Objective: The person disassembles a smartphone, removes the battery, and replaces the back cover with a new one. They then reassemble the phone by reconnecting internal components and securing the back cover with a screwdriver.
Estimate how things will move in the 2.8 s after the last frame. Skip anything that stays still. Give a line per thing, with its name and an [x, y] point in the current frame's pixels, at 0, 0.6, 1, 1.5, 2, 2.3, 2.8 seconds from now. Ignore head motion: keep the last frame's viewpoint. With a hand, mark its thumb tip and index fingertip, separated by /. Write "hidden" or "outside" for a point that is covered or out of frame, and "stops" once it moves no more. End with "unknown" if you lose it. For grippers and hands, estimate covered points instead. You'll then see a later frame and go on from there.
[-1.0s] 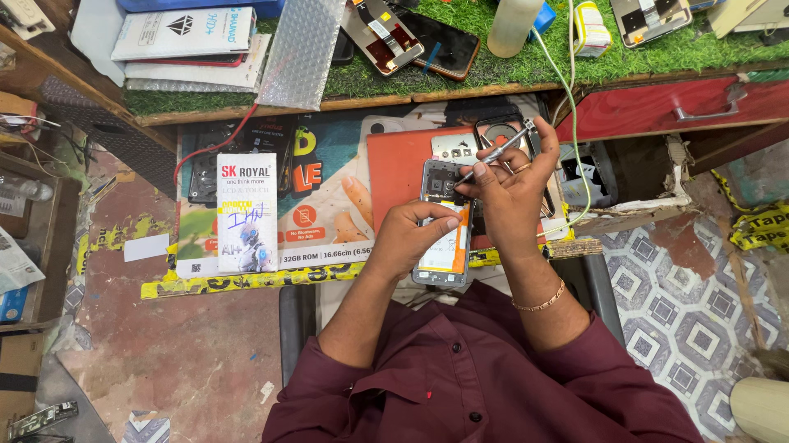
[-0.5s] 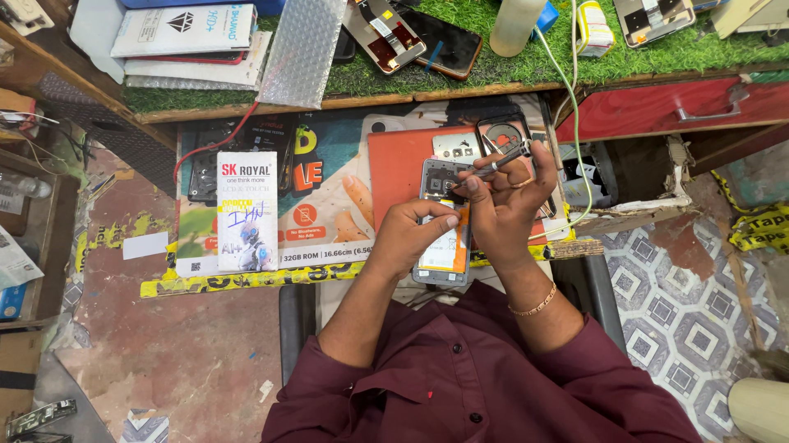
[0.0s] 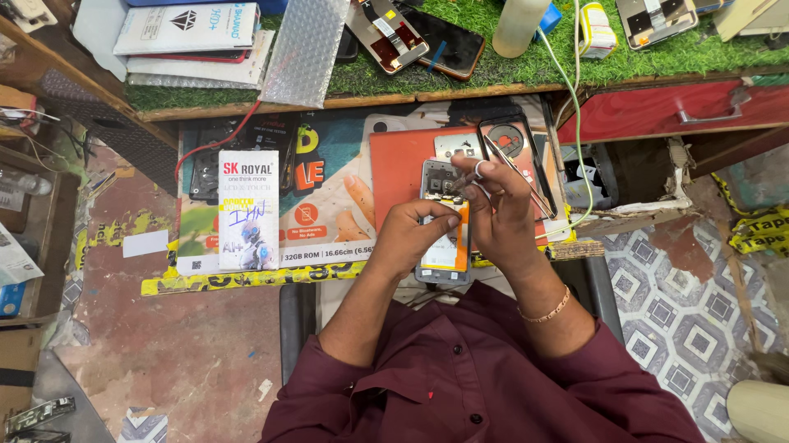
silver precision screwdriver: [469, 180] [480, 174] [473, 179] [486, 170] [481, 179] [482, 170] [516, 180]
right hand: [467, 192]/[488, 171] [463, 189]/[499, 164] [463, 190]/[493, 169] [469, 186]/[505, 161] [464, 191]/[503, 171] [464, 190]/[509, 159] [487, 198]/[567, 153]

